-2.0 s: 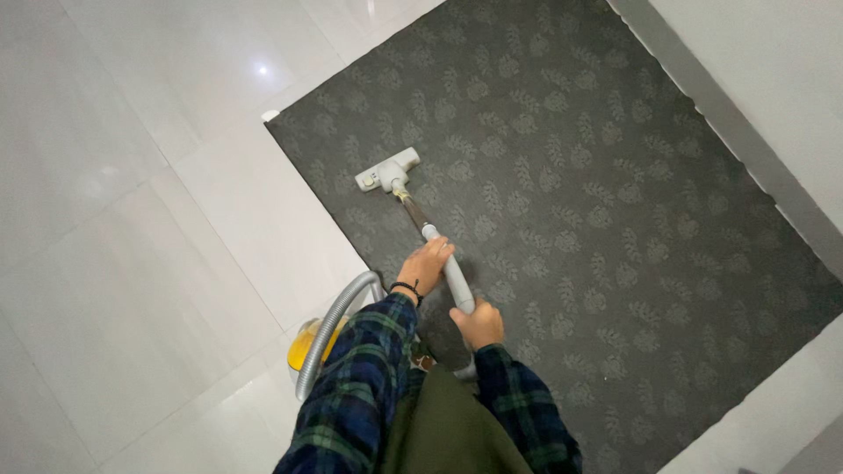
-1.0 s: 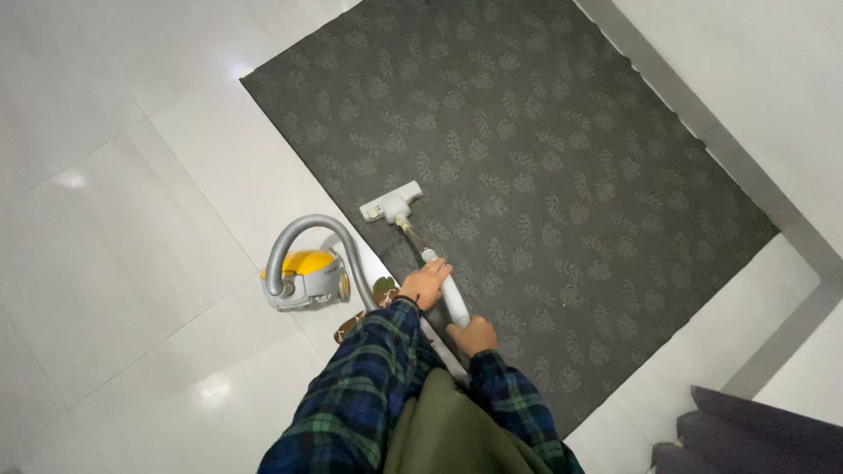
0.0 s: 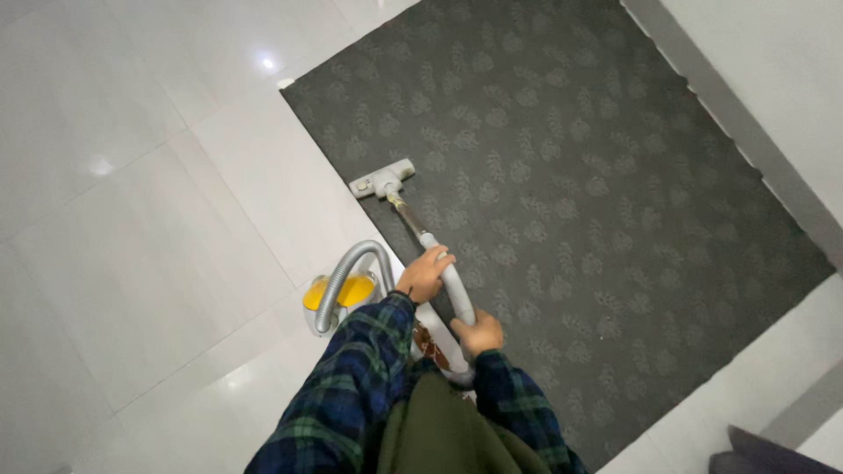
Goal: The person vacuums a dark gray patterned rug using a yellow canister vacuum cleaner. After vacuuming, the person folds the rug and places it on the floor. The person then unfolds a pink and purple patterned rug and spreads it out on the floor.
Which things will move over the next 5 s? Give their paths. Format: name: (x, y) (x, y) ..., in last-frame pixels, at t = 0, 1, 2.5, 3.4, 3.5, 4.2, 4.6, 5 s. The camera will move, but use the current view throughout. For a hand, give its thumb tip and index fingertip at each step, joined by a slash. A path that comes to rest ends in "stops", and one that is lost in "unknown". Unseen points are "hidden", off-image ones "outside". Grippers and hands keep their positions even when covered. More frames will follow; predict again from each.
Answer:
gray vacuum wand with floor nozzle: (418, 229) (423, 256) (387, 205) (391, 213) (392, 211) (379, 210) (349, 201) (383, 198)
left hand: (436, 281)/(452, 259) (445, 305)/(459, 281) (398, 257)/(413, 233) (400, 256)/(416, 242) (399, 259)/(417, 245) (398, 271)/(412, 247) (377, 260)/(379, 225) (324, 252)/(302, 233)
right hand: (454, 321)/(465, 311) (461, 343)/(479, 336) (406, 293)/(426, 293) (405, 303)/(425, 304) (406, 304)/(424, 304) (414, 313)/(432, 309) (397, 292)/(415, 286) (419, 293)/(442, 292)

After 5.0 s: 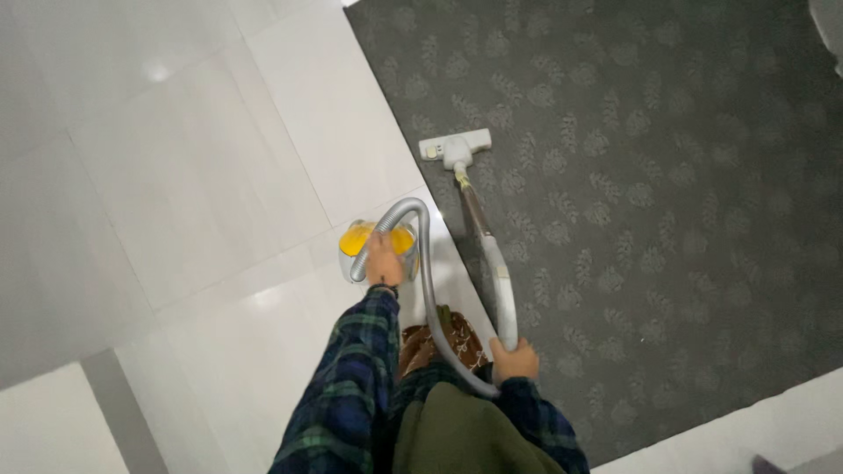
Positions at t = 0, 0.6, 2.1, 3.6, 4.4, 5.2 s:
gray vacuum wand with floor nozzle: (481, 224) (481, 215) (477, 225) (477, 286) (511, 230) (513, 226)
yellow and gray vacuum canister: (377, 250) (372, 242) (413, 254) (486, 294) stops
left hand: (403, 257)/(386, 230) (368, 250)/(360, 240) (405, 259)/(402, 251) (466, 339)/(487, 322) (495, 292)/(514, 281) (501, 268)/(514, 263)
right hand: (493, 339)/(511, 340) (511, 337)/(529, 339) (488, 336)/(503, 338) (466, 392)/(479, 394) (490, 348)/(503, 345) (486, 326)/(495, 332)

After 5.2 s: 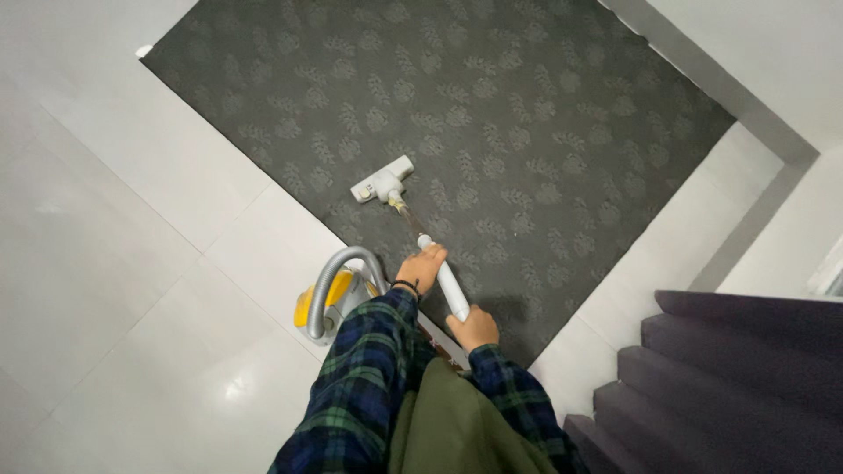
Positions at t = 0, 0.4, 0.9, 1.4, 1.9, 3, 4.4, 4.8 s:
gray vacuum wand with floor nozzle: (416, 229) (421, 253) (444, 290) (430, 264) (404, 237) (420, 248) (397, 226) (396, 271)
left hand: (434, 265)/(442, 253) (437, 288)/(446, 277) (465, 326)/(474, 319) (451, 315)/(464, 302) (422, 273)/(435, 258) (440, 283)/(455, 273) (410, 271)/(424, 258) (414, 317)/(428, 306)
right hand: (450, 317)/(466, 315) (451, 342)/(469, 341) (477, 384)/(492, 378) (478, 372)/(489, 363) (450, 322)/(462, 314) (455, 336)/(470, 334) (420, 317)/(436, 314) (425, 364)/(441, 364)

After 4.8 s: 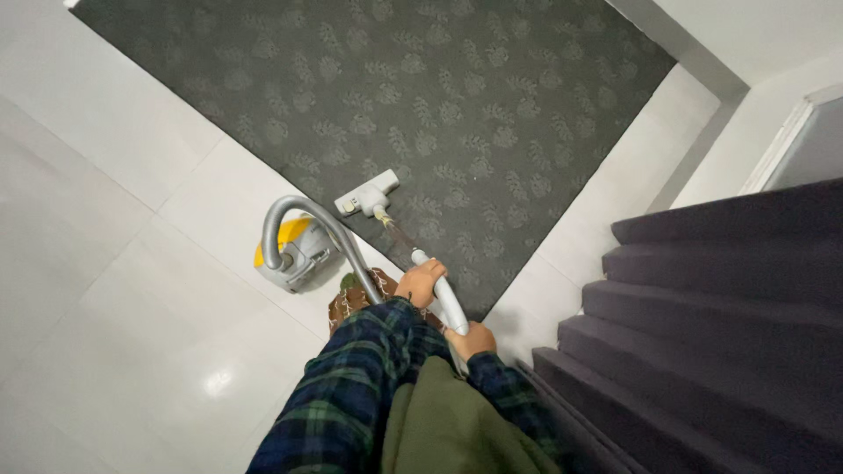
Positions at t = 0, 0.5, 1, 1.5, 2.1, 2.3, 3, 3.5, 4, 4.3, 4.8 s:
gray vacuum wand with floor nozzle: (408, 245) (408, 266) (361, 241) (325, 205) (352, 209) (357, 215) (335, 191) (302, 153) (306, 157) stops
left hand: (431, 287)/(443, 274) (433, 306)/(446, 293) (384, 283)/(397, 268) (350, 238)/(361, 226) (379, 236)/(386, 230) (381, 246)/(391, 238) (357, 235)/(371, 219) (318, 195)/(331, 182) (325, 197)/(337, 188) (326, 212)/(336, 200) (321, 203)/(336, 194)
right hand: (445, 331)/(461, 331) (452, 354)/(465, 353) (414, 333)/(429, 326) (370, 285)/(389, 279) (385, 286)/(405, 286) (390, 293)/(412, 294) (380, 282)/(395, 280) (331, 239)/(349, 239) (327, 247)/(350, 248) (328, 258)/(353, 252) (329, 261)/(349, 263)

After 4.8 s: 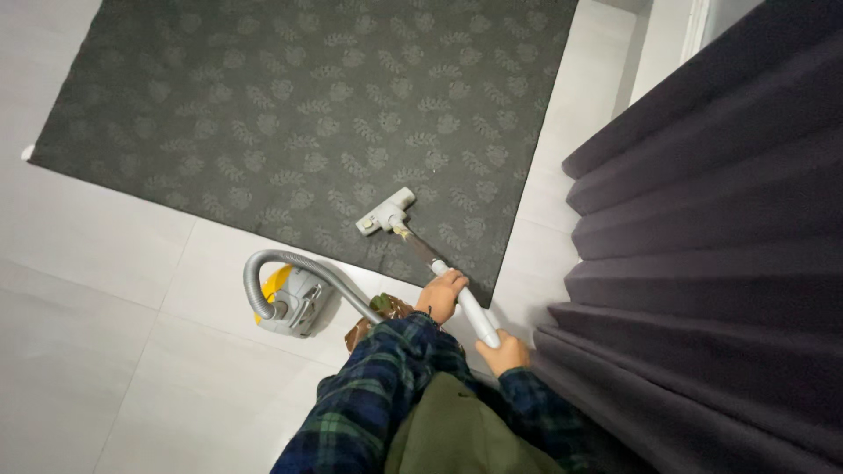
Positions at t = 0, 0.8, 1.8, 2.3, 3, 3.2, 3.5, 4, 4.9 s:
gray vacuum wand with floor nozzle: (428, 255) (439, 211) (433, 223) (426, 233) (364, 213) (358, 214) (366, 220) (371, 226) (367, 240)
left hand: (453, 290)/(466, 278) (447, 246)/(457, 230) (444, 262)/(454, 238) (444, 266)/(454, 254) (387, 251)/(390, 234) (378, 249)/(380, 233) (389, 248)/(395, 232) (397, 253)/(401, 235) (391, 262)/(379, 241)
right hand: (477, 342)/(491, 338) (451, 285)/(467, 290) (454, 295)/(470, 298) (462, 316)/(477, 314) (413, 290)/(426, 284) (401, 284)/(418, 280) (412, 288)/(430, 282) (418, 287)/(438, 283) (427, 285)/(444, 283)

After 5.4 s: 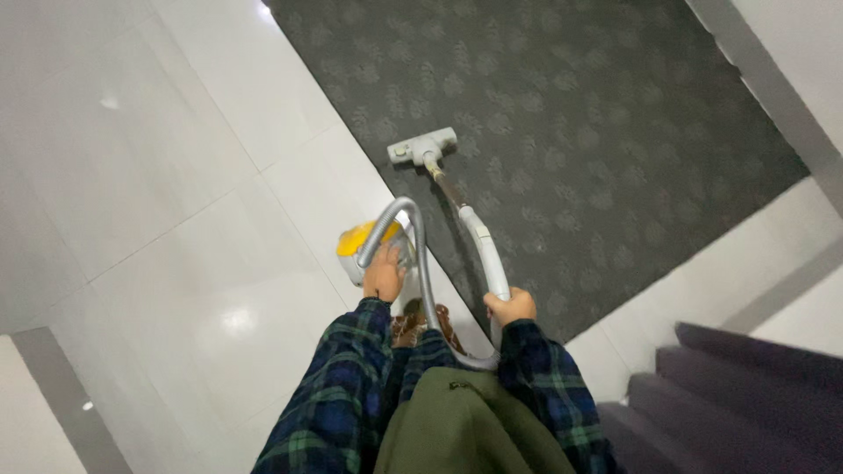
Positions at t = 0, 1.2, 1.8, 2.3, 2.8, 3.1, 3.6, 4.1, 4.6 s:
gray vacuum wand with floor nozzle: (458, 205) (440, 192) (463, 207) (460, 227) (469, 240) (499, 203) (532, 194) (527, 194) (518, 194)
yellow and gray vacuum canister: (373, 252) (373, 253) (371, 240) (370, 203) stops
left hand: (403, 270)/(398, 247) (369, 264)/(355, 254) (371, 249)/(369, 244) (448, 282)/(459, 254) (479, 290)/(497, 274) (504, 259)/(523, 244) (519, 236)/(536, 231) (516, 234)/(532, 228) (514, 235)/(528, 228)
right hand: (488, 295)/(495, 301) (485, 275)/(495, 276) (492, 308)/(504, 312) (472, 315)/(488, 320) (482, 339)/(493, 338) (498, 310)/(507, 310) (500, 280)/(502, 289) (499, 275)/(495, 287) (504, 278)/(501, 291)

